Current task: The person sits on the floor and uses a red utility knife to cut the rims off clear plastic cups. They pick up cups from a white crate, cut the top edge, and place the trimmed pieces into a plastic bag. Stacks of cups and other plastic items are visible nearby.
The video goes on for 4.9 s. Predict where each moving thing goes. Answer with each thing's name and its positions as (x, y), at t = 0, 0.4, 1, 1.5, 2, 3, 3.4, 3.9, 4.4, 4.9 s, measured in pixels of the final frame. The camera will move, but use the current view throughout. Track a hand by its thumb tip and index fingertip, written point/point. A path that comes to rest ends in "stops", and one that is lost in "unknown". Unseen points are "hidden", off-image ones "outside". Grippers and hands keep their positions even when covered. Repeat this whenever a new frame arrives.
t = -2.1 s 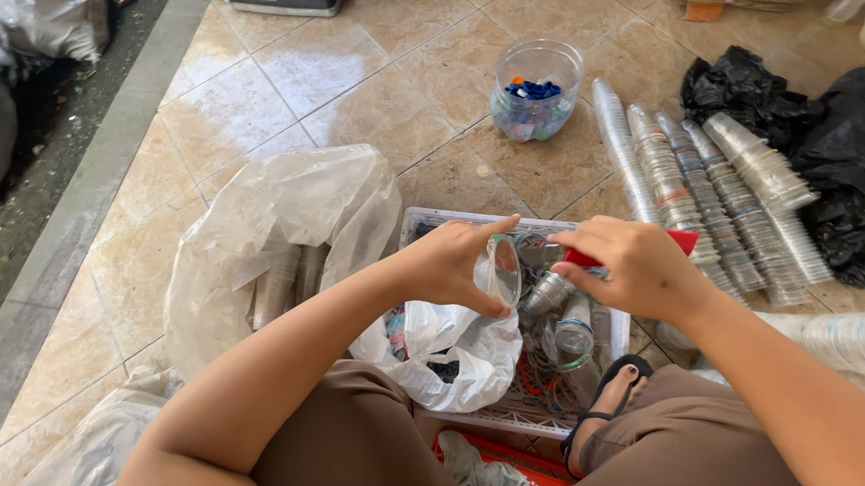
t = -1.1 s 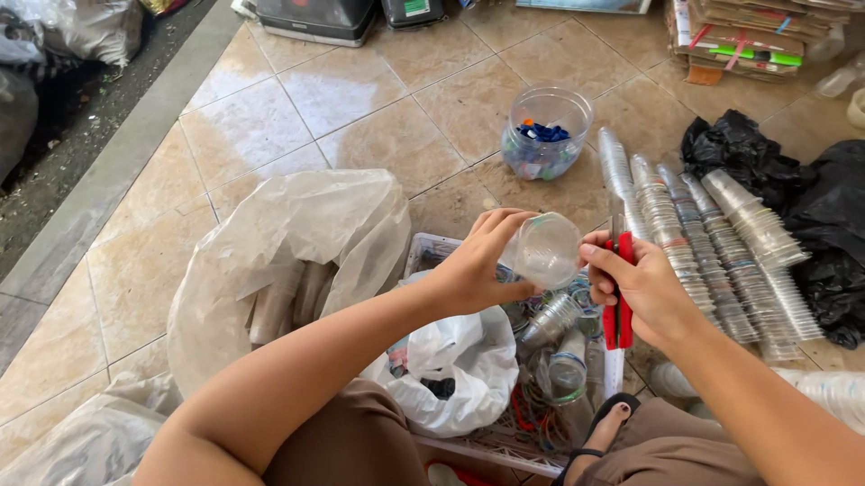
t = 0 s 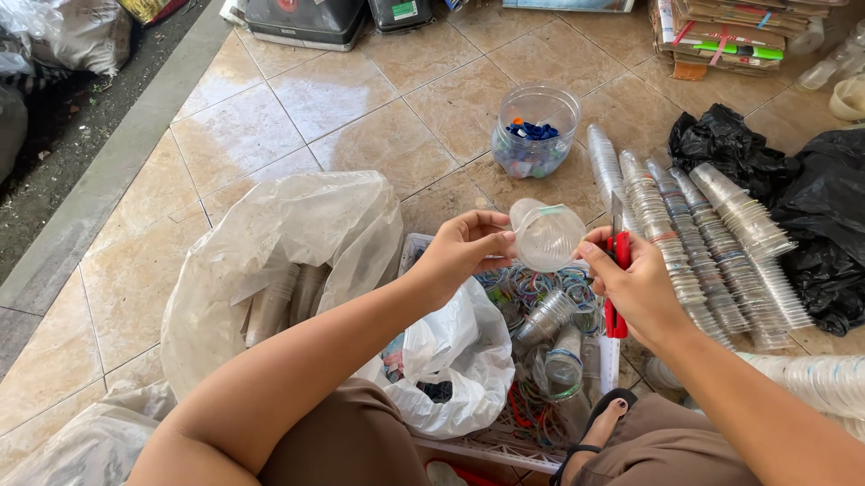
clear plastic cup: (546, 235) (553, 224) (537, 233) (537, 306) (563, 316) (538, 305) (552, 325) (548, 286) (521, 219) (563, 319)
red utility knife: (616, 271) (615, 276) (595, 284) (625, 288) (616, 288) (650, 290) (727, 297) (630, 342) (572, 295) (603, 328)
left hand: (514, 236)/(509, 226) (526, 249)/(523, 241) (518, 228)/(519, 217) (527, 277)/(548, 271) (543, 288)/(547, 284) (531, 284)/(531, 279) (539, 293)/(540, 288) (539, 267)/(540, 265) (518, 251)/(514, 253) (560, 289)/(564, 292)
right hand: (584, 245)/(587, 243) (587, 243)/(592, 242) (565, 259)/(570, 257) (582, 267)/(569, 261) (579, 270)/(574, 269) (577, 297)/(590, 273) (663, 219)/(662, 241) (646, 289)/(628, 291) (562, 270)/(573, 261) (593, 299)/(595, 301)

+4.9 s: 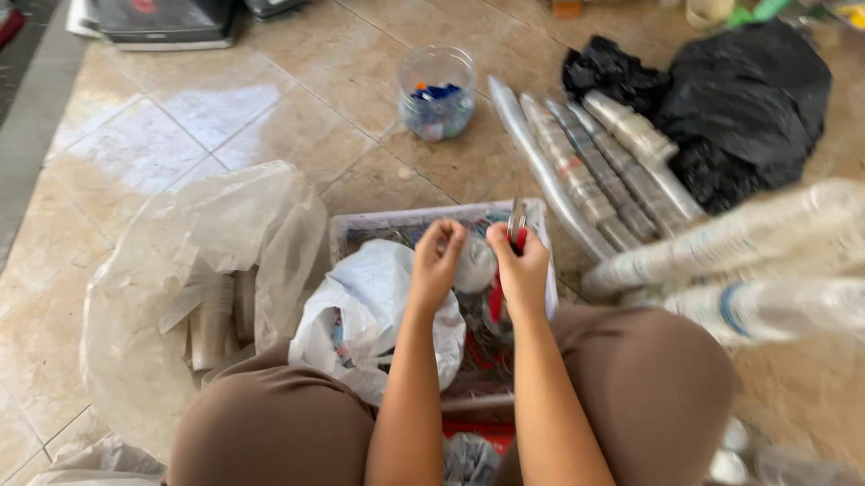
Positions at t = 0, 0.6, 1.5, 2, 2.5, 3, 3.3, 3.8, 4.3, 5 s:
clear plastic cup: (472, 262) (471, 247) (414, 226) (405, 227) (410, 228) (411, 230) (416, 227) (417, 229) (419, 231) (408, 228)
red utility knife: (507, 261) (502, 253) (468, 300) (467, 308) stops
left hand: (463, 236)/(467, 238) (437, 225)/(461, 231) (404, 249)/(401, 214) (403, 255)/(395, 217) (413, 254)/(393, 221) (421, 254)/(392, 219) (435, 249)/(397, 220) (437, 251)/(399, 218) (416, 240)/(393, 221) (418, 234)/(386, 220)
right hand: (492, 237)/(496, 239) (472, 245)/(483, 248) (463, 263)/(448, 270) (459, 271)/(443, 279) (457, 267)/(443, 274) (456, 268)/(441, 275) (458, 263)/(444, 271) (457, 264)/(444, 274) stops

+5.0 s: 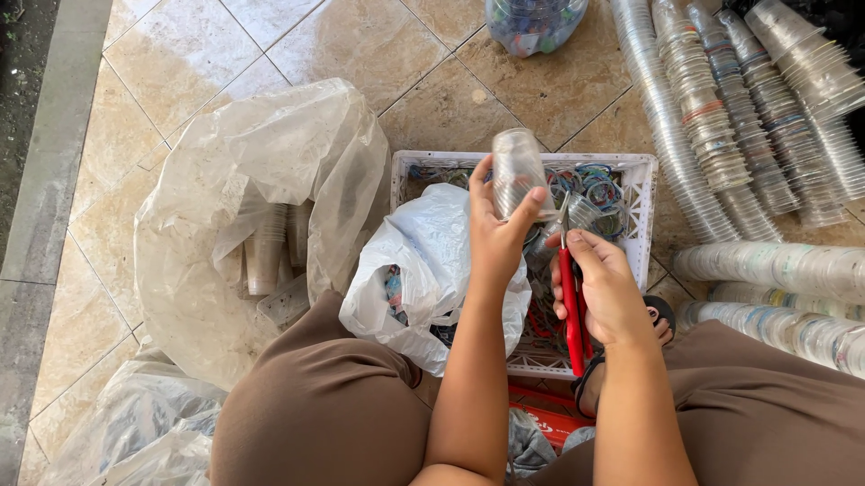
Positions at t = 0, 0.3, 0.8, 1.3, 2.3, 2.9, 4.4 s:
left hand: (538, 190)/(492, 158) (551, 197)/(495, 155) (525, 184)/(488, 160) (567, 192)/(494, 160) (559, 187)/(501, 158) (526, 195)/(492, 168) (533, 211)/(503, 152)

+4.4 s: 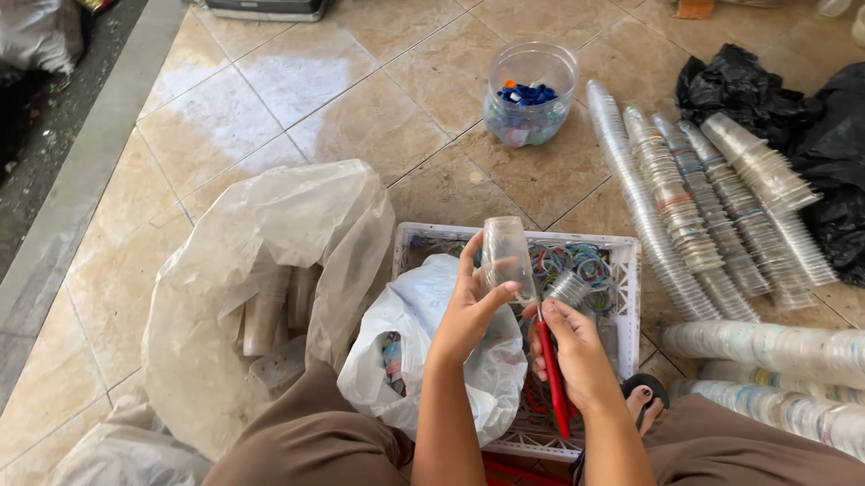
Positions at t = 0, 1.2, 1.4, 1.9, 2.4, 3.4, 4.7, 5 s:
clear plastic cup: (508, 259) (515, 250) (517, 255) (508, 250) (496, 259) (476, 245) (434, 257) (447, 256)
red utility knife: (550, 364) (556, 370) (552, 372) (542, 370) (541, 367) (545, 378) (528, 382) (522, 382)
left hand: (511, 290)/(485, 235) (519, 274)/(499, 240) (518, 272)/(503, 243) (513, 274)/(492, 239) (507, 282)/(479, 244) (478, 266)/(459, 234) (450, 286)/(414, 244) (450, 282)/(434, 244)
right hand: (549, 304)/(528, 315) (561, 311)/(538, 322) (558, 311)/(535, 321) (546, 308)/(522, 319) (539, 308)/(518, 320) (542, 311)/(519, 330) (509, 320)/(488, 337) (502, 325)/(478, 339)

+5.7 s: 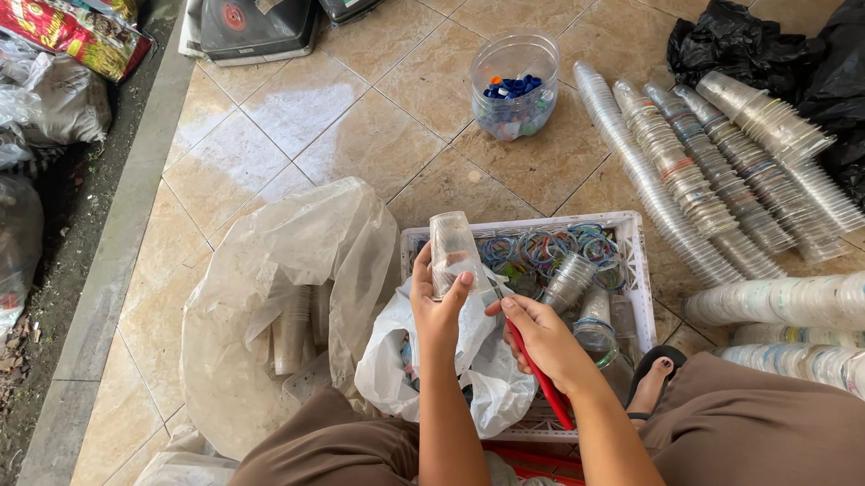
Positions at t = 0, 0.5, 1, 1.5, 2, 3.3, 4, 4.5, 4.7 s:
clear plastic cup: (458, 255) (519, 240) (522, 238) (517, 245) (507, 243) (513, 246) (506, 249) (498, 245) (510, 250)
red utility knife: (532, 359) (567, 349) (575, 358) stops
left hand: (469, 276)/(437, 242) (524, 255)/(495, 228) (523, 254)/(501, 229) (527, 260)/(491, 231) (537, 259)/(484, 231) (549, 256)/(483, 235) (511, 270)/(493, 234) (520, 266)/(489, 236) (526, 270)/(494, 238)
right hand: (508, 301)/(492, 312) (560, 288)/(536, 295) (568, 293)/(546, 304) (556, 291)/(538, 304) stops

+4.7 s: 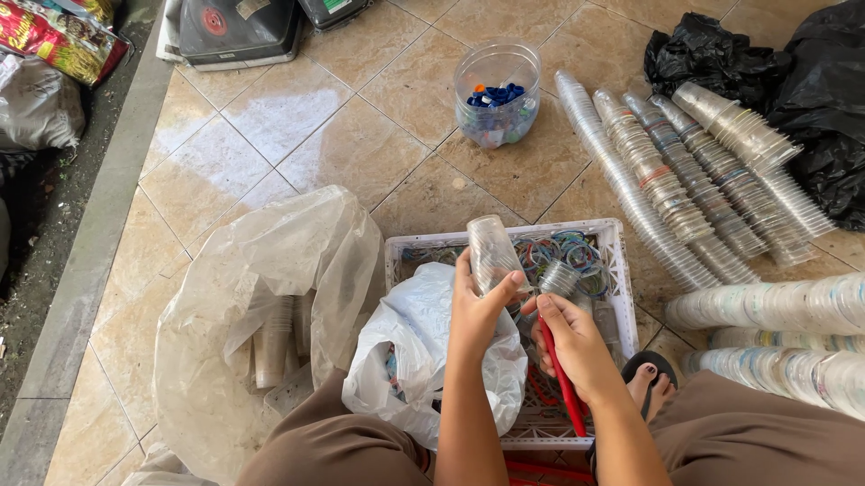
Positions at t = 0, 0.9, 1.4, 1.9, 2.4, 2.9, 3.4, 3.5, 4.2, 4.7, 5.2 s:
left hand: (513, 277)/(482, 245) (533, 274)/(468, 243) (528, 267)/(460, 247) (497, 271)/(465, 239) (493, 273)/(467, 241) (493, 277)/(485, 245) (497, 277)/(489, 245) (499, 276)/(486, 244) (521, 277)/(484, 244) (534, 286)/(499, 247) (491, 274)/(473, 241)

